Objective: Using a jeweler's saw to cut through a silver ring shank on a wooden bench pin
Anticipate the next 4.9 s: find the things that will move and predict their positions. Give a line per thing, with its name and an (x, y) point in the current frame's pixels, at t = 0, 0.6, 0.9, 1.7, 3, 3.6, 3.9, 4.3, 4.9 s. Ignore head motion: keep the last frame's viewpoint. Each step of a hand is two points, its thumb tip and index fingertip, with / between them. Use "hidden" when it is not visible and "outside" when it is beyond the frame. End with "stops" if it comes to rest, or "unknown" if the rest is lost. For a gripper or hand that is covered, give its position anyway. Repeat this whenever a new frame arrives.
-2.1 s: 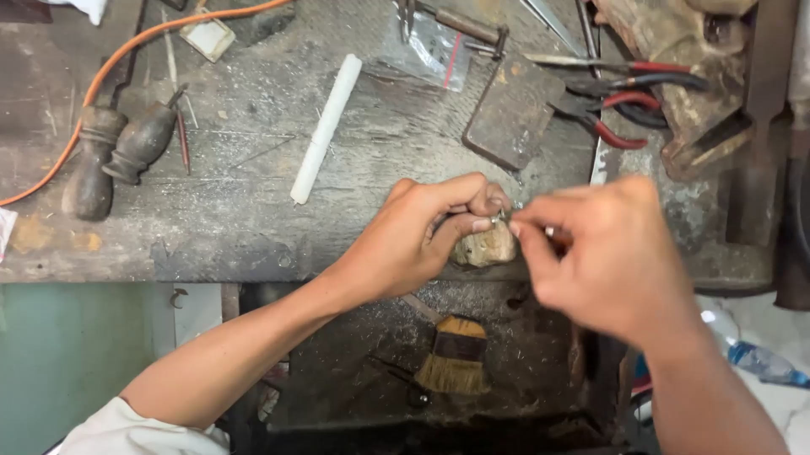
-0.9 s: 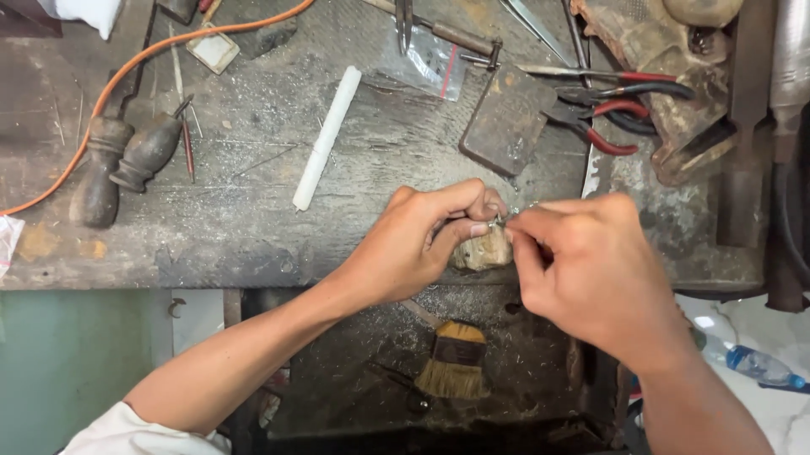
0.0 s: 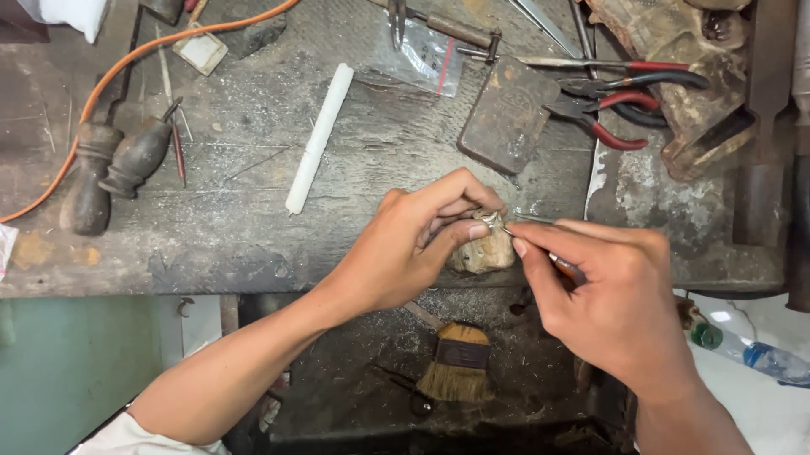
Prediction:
small wooden-handled steel graver: (552, 258) (549, 256) (548, 254) (542, 249) (543, 246) (542, 246) (544, 238) (548, 256) (548, 256)
left hand: (484, 224)/(498, 215) (481, 226)/(464, 231) stops
right hand: (522, 242)/(509, 227) (519, 234)/(507, 229) (517, 234)/(508, 229) (517, 237)/(511, 247) (518, 236)/(509, 240) (520, 236)/(506, 238) (514, 233)/(506, 237) (518, 244)/(506, 226) (520, 240)/(507, 227)

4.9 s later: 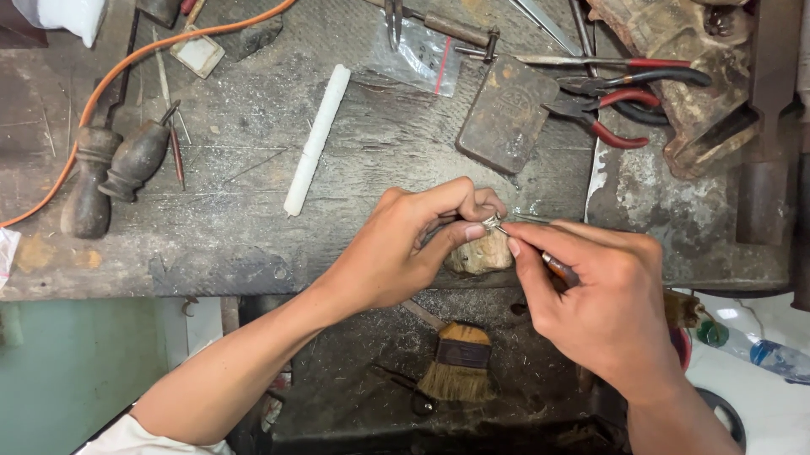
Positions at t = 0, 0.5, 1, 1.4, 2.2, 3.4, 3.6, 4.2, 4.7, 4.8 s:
small wooden-handled steel graver: (545, 258) (546, 255) (548, 233) (542, 257) (543, 237) (545, 259) (545, 257) (543, 259) (541, 250) (539, 248)
left hand: (479, 229)/(459, 232) (479, 229)/(464, 232) (471, 227)/(464, 230) (468, 225)/(461, 229) (471, 231)/(462, 232) (482, 229)/(482, 224) (477, 233)/(464, 235) (476, 230)/(462, 227) (473, 228)/(461, 232) (471, 229)/(465, 235)
right hand: (517, 241)/(504, 228) (515, 238)/(505, 235) (511, 228)/(510, 238) (514, 236)/(506, 245) (519, 225)/(496, 228) (516, 242)/(500, 228) (517, 239)/(503, 227) (514, 238)/(499, 228) (513, 239)/(506, 248) (513, 238)/(498, 240)

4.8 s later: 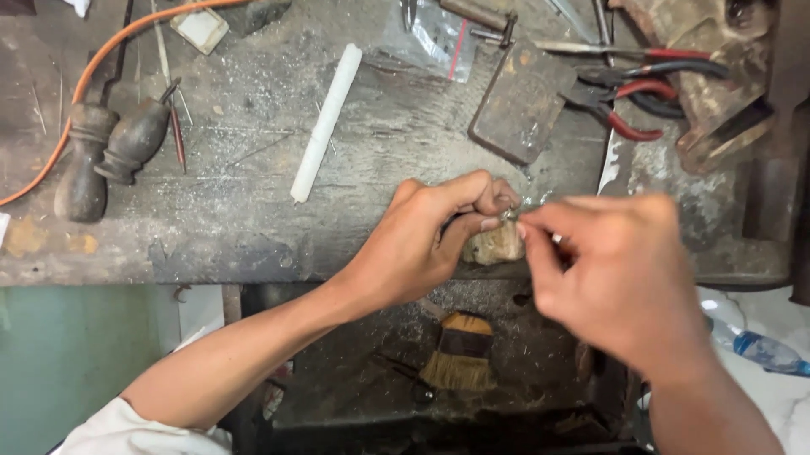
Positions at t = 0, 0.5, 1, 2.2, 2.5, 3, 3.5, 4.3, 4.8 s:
silver ring: (508, 215) (509, 214) (509, 215) (511, 215) (510, 213) (509, 215) (495, 189) (496, 193) (509, 207)
left hand: (487, 218)/(482, 224) (485, 222)/(481, 226) (485, 219)/(477, 223) (487, 214)/(477, 222) (500, 217)/(479, 225) (506, 226)/(484, 223) (499, 206)/(513, 170) (502, 210)/(508, 182) (506, 225)/(497, 217)
right hand: (529, 228)/(513, 230) (531, 223)/(515, 228) (530, 223)/(521, 233) (536, 229)/(523, 226) (536, 226)/(525, 218) (534, 227)/(524, 219) (519, 228)/(508, 198) (519, 228)/(511, 199) (533, 225)/(524, 209)

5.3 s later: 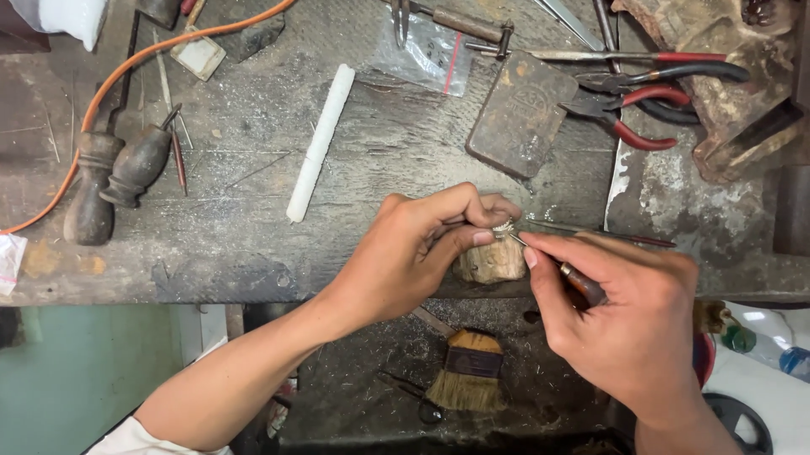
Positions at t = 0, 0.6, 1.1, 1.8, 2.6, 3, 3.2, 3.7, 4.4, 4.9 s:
small wooden-handled steel graver: (566, 269) (565, 262) (566, 251) (566, 248) (569, 245) (557, 275) (566, 260) (567, 269) (564, 267) (567, 252)
right hand: (534, 246)/(525, 236) (532, 246)/(529, 249) (528, 239)/(519, 242) (528, 237)/(522, 240) (536, 237)/(517, 240) (528, 246)/(512, 258) (534, 244)/(526, 244) (531, 252)/(520, 237) (528, 250)/(515, 238) (532, 240)/(519, 248)

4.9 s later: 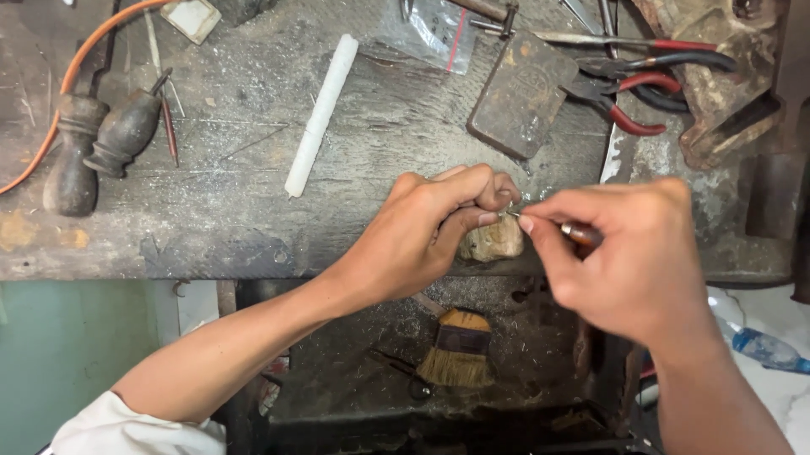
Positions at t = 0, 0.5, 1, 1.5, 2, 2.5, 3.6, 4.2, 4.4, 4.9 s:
small wooden-handled steel graver: (566, 229) (564, 223) (556, 230) (556, 253) (568, 220) (564, 234) (563, 245) (557, 240) (562, 234) (567, 222)
right hand: (532, 217)/(520, 225) (535, 216)/(517, 219) (534, 216)/(509, 226) (529, 220)/(527, 248) (528, 219)/(518, 219) (532, 219)/(524, 222) (531, 222)/(522, 220) (530, 223)/(524, 237) (530, 223)/(519, 228) (533, 214)/(518, 217)

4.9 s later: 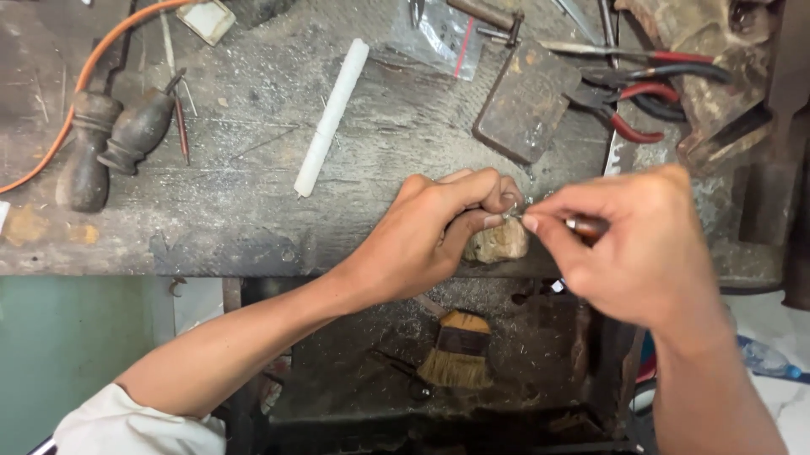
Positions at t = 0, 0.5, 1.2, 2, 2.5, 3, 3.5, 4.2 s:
small wooden-handled steel graver: (571, 224) (559, 234) (561, 251) (565, 236) (564, 228) (556, 253) (570, 229) (560, 247)
left hand: (490, 215)/(491, 223) (484, 215)/(495, 225) (494, 217)/(484, 220) (481, 213)/(498, 217) (479, 217)/(507, 222) (484, 217)/(499, 227) (482, 216)/(491, 225) (496, 217)/(492, 220)
right hand: (537, 216)/(523, 219) (541, 219)/(517, 226) (535, 229)/(523, 218) (531, 221)/(528, 231) (534, 215)/(520, 215) (531, 228)/(519, 243) (533, 220)/(523, 218) (532, 229)/(523, 223)

